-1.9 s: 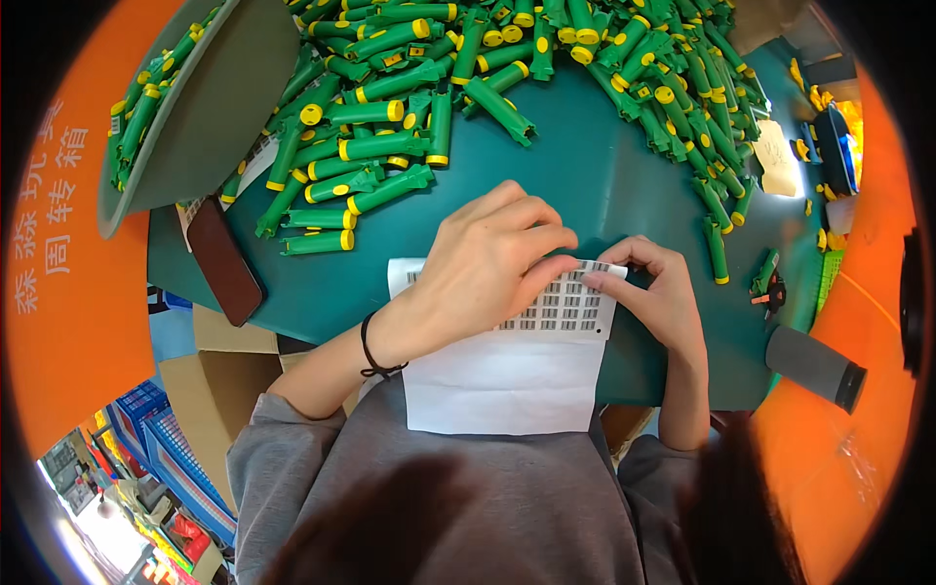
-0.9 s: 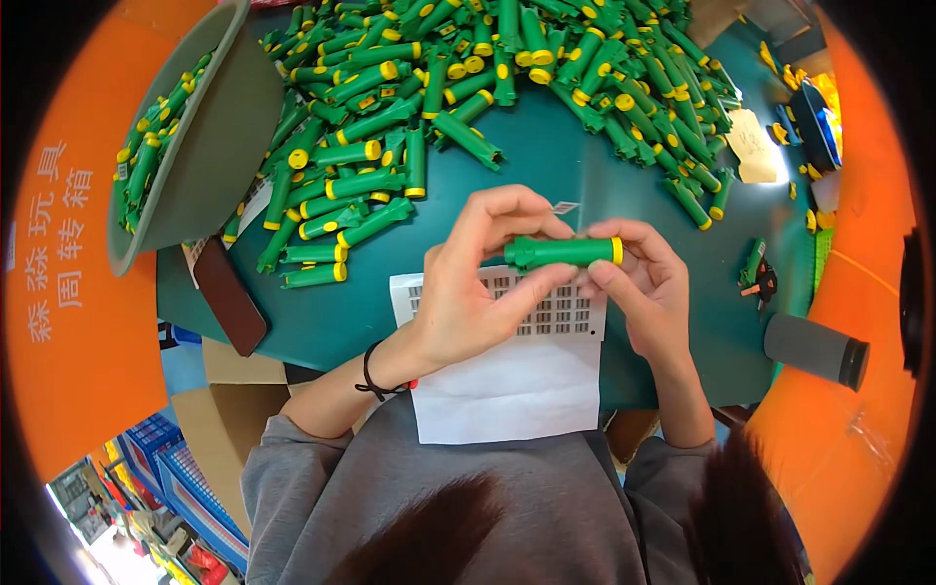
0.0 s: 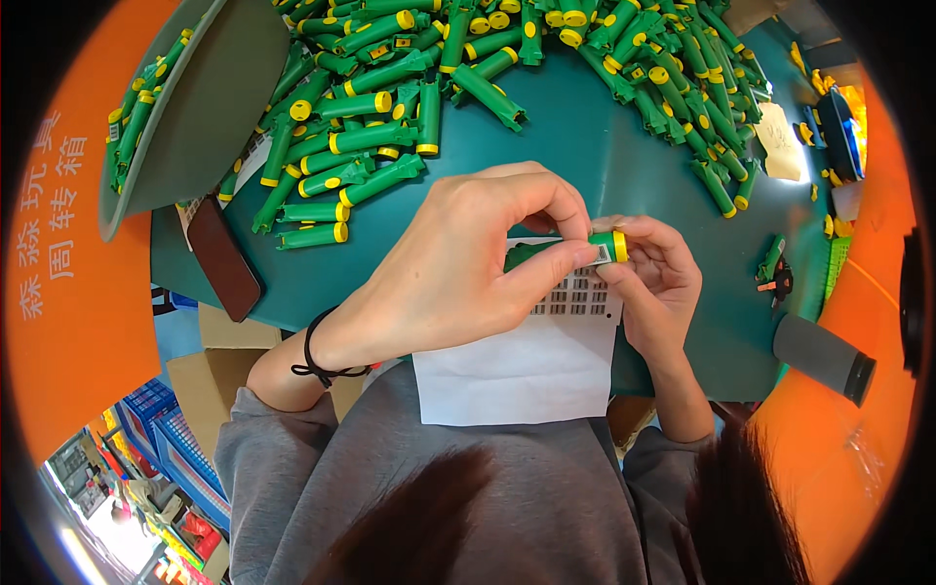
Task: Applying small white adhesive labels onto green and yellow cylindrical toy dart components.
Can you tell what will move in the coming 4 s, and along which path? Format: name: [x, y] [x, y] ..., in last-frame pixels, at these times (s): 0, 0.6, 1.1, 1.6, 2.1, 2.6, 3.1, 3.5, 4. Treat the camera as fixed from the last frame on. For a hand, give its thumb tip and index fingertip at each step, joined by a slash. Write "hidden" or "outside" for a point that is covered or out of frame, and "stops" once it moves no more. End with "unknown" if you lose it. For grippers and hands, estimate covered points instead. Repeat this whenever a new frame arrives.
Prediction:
green tube with yellow cap: [570, 252] [567, 254] [569, 257] [597, 294] [173, 35] hidden hidden hidden hidden
small white barcode label: [598, 254] [592, 256] [593, 259] [611, 305] hidden hidden hidden hidden hidden
small white barcode label: hidden hidden hidden hidden [606, 257] [585, 250] [586, 251] [590, 251] hidden
left hand: [574, 255]/[573, 243] [567, 254]/[563, 244] [615, 251]/[587, 244] [593, 322]/[605, 283] [160, 79]/[196, 56] [567, 256]/[575, 238] [568, 249]/[577, 231] [578, 249]/[582, 234] [579, 229]/[575, 202]
right hand: [600, 276]/[617, 219] [595, 276]/[613, 224] [598, 282]/[617, 235] [696, 165]/[584, 102] [593, 280]/[593, 247] [579, 268]/[592, 229] [577, 266]/[591, 231] [582, 265]/[597, 225] [716, 207]/[724, 190]

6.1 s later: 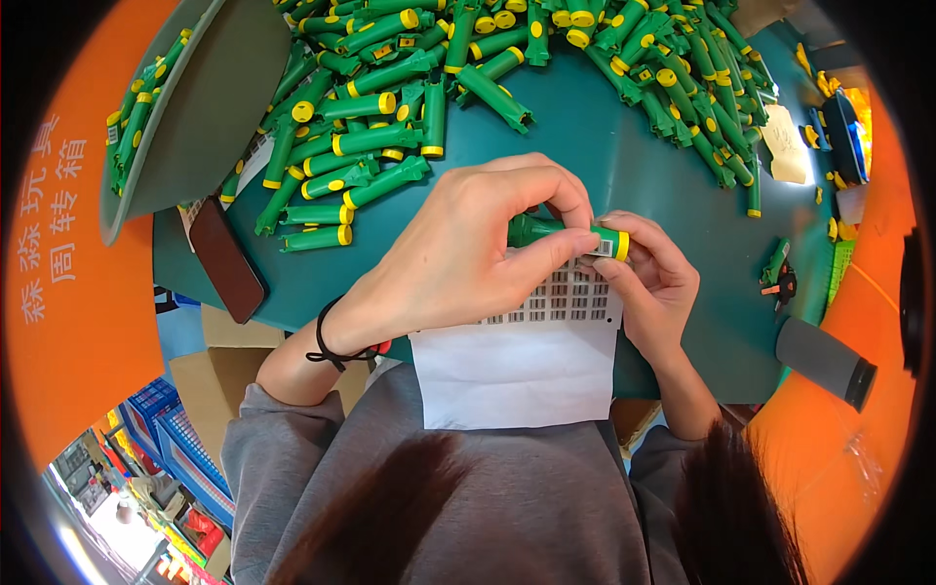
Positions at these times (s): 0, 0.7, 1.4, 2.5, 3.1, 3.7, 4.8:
white barcode label sheet: [515, 331] [515, 331] [515, 331] [532, 327] [545, 313] [545, 325] [568, 304]
left hand: [579, 245]/[575, 231] [572, 248]/[566, 233] [582, 256]/[568, 232] [239, 164]/[217, 137] [455, 266]/[463, 223] [467, 279]/[467, 242] [494, 233]/[497, 221]
right hand: [602, 263]/[606, 218] [596, 269]/[600, 222] [593, 272]/[598, 227] [625, 284]/[636, 253] [664, 290]/[696, 261] [657, 287]/[666, 253] [541, 219]/[542, 206]

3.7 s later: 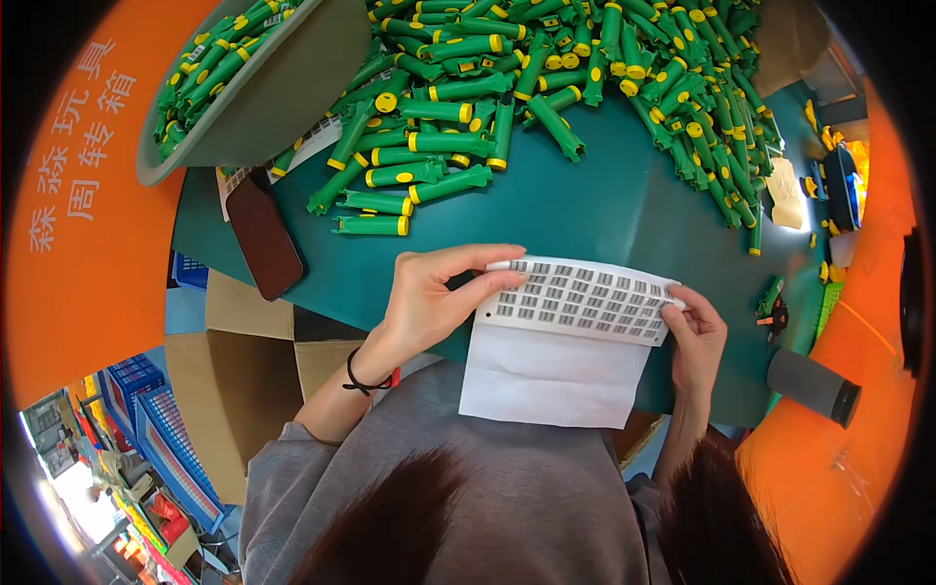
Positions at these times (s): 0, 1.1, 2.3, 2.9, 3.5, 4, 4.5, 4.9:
white barcode label sheet: [565, 336] [590, 315] [586, 327] stops
green tube without cap: [556, 127] [556, 127] [611, 246] [610, 250] [605, 253] [602, 235] [608, 247] [623, 236]
small white barcode label: hidden hidden [651, 251] [650, 252] [631, 245] [627, 250] [623, 253] [657, 239]
left hand: [507, 282]/[511, 249] [534, 245]/[542, 233] [618, 258]/[619, 247] [615, 255]/[617, 247] [620, 274]/[610, 238] [588, 205]/[579, 183] [561, 240]/[562, 225] [595, 244]/[573, 235]
right hand: [666, 309]/[675, 280] [575, 238]/[576, 226] [619, 270]/[632, 224] [615, 274]/[626, 226] [621, 274]/[623, 240] [637, 272]/[637, 215] [607, 275]/[625, 231] [676, 226]/[646, 215]

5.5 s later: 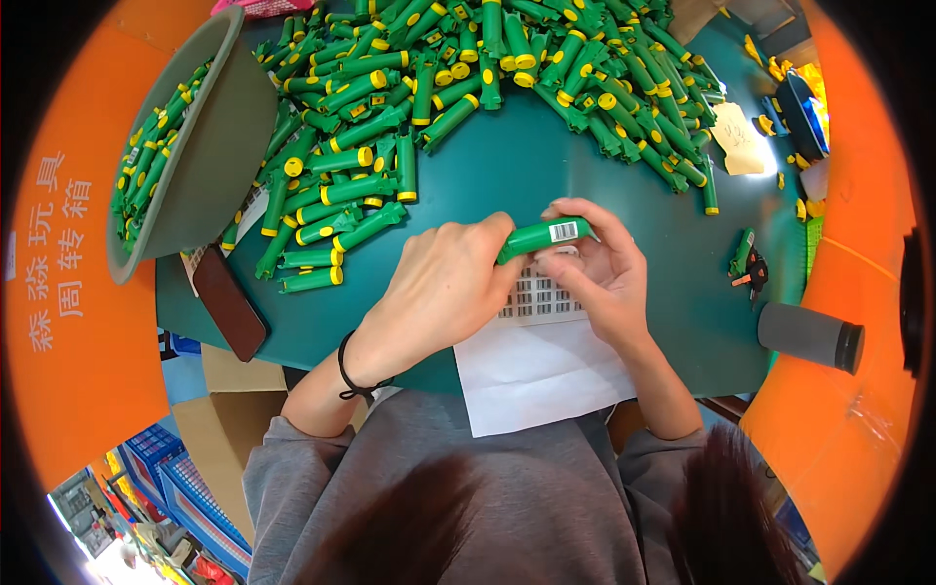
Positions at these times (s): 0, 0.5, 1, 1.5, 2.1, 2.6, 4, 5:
white barcode label sheet: [538, 331] [538, 331] [538, 331] [533, 341] [535, 337] [530, 322] [532, 318] [520, 321]
green tube without cap: [541, 237] [743, 224] stops
green tube with yellow cap: [448, 121] [448, 121] [448, 121] [448, 121] [448, 121] [448, 121] [452, 133] [507, 270]
small white barcode label: [563, 231] [766, 246] [761, 239] hidden hidden hidden hidden hidden
small white barcode label: hidden hidden hidden hidden hidden hidden [482, 256] [539, 274]
left hand: [515, 259]/[490, 258] [339, 259]/[268, 173] [410, 334]/[379, 252] [375, 380]/[359, 337] [465, 289]/[474, 272] [468, 277]/[470, 253] [465, 260]/[458, 251] [515, 276]/[512, 264]
right hand: [568, 237]/[555, 206] [764, 244]/[759, 228] [657, 264]/[676, 232] [508, 292]/[509, 262] [516, 275]/[518, 258] [517, 257]/[519, 240] [478, 138]/[463, 112] [543, 293]/[544, 241]

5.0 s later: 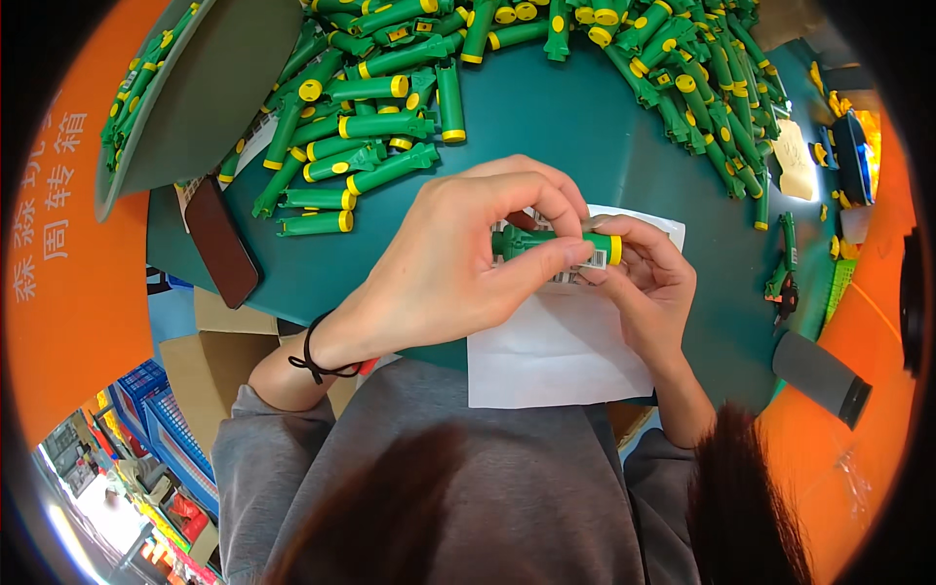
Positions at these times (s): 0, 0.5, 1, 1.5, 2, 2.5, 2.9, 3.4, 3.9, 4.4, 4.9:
white barcode label sheet: [563, 304] [563, 304] [563, 304] [563, 304] [563, 304] [559, 312] [569, 325] [556, 319] [553, 292] [547, 309] [519, 317]
green tube with yellow cap: [559, 246] [562, 247] [561, 249] [567, 247] [506, 171] hidden hidden hidden hidden hidden hidden
left hand: [566, 255]/[565, 239] [567, 247]/[564, 237] [566, 244]/[560, 234] [583, 232]/[568, 244] [482, 155]/[486, 158] [528, 235]/[532, 198] [504, 270]/[493, 211] [539, 295]/[542, 198] [500, 259]/[498, 193] [485, 271]/[496, 211] [494, 273]/[502, 226]
right hand: [585, 276]/[597, 218] [583, 276]/[597, 221] [582, 278]/[592, 220] [584, 280]/[593, 225] [582, 261]/[591, 200] [574, 224]/[576, 207] [575, 327]/[581, 241] [582, 300]/[587, 227] [677, 299]/[720, 242] [676, 278]/[730, 224] [638, 294]/[644, 264]

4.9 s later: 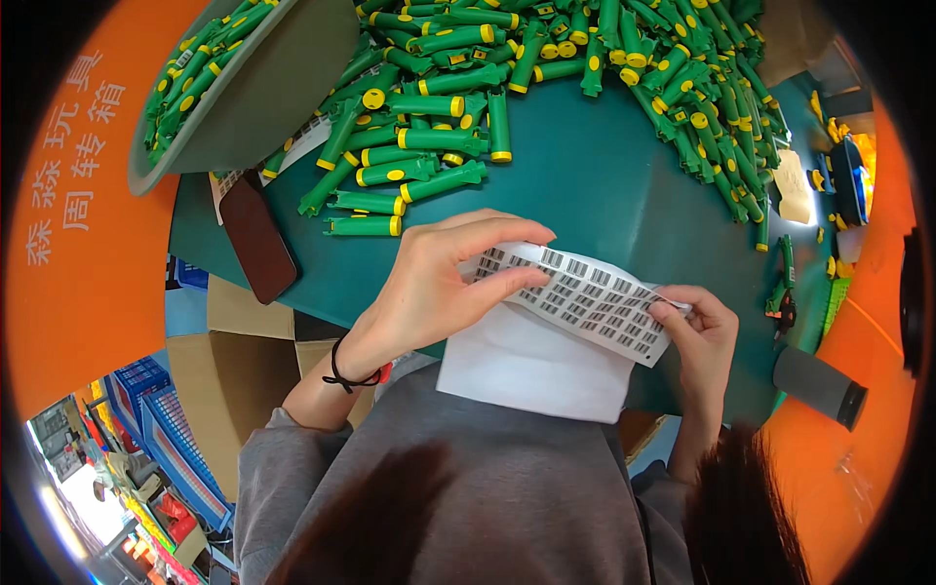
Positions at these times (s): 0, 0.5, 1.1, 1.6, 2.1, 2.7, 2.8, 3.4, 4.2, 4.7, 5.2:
white barcode label sheet: [548, 325] [548, 340] [548, 332] [560, 321] [570, 308] stops
green tube with yellow cap: [708, 140] [708, 140] [708, 140] [708, 140] [708, 148] [611, 233] [608, 235] [600, 245] [605, 245] [597, 246] [513, 98]
small white barcode label: hidden hidden hidden [555, 236] [566, 247] [602, 200] [604, 190] [626, 257] [627, 255] [617, 262] hidden
left hand: [536, 281]/[545, 238] [554, 271]/[558, 234] [546, 249]/[552, 232] [536, 237]/[537, 225] [550, 248]/[547, 237] [591, 216]/[576, 185] [596, 220]/[580, 185] [607, 250]/[603, 234] [609, 245]/[605, 236] [616, 257]/[605, 227] [482, 128]/[489, 118]
right hand: [654, 306]/[658, 279] [588, 281]/[598, 268] [576, 266]/[579, 253] [569, 258]/[574, 241] [695, 149]/[712, 131] [620, 269]/[627, 228] [618, 273]/[627, 230] [607, 282]/[625, 234] [607, 283]/[627, 235] [612, 278]/[623, 236] [612, 261]/[635, 203]

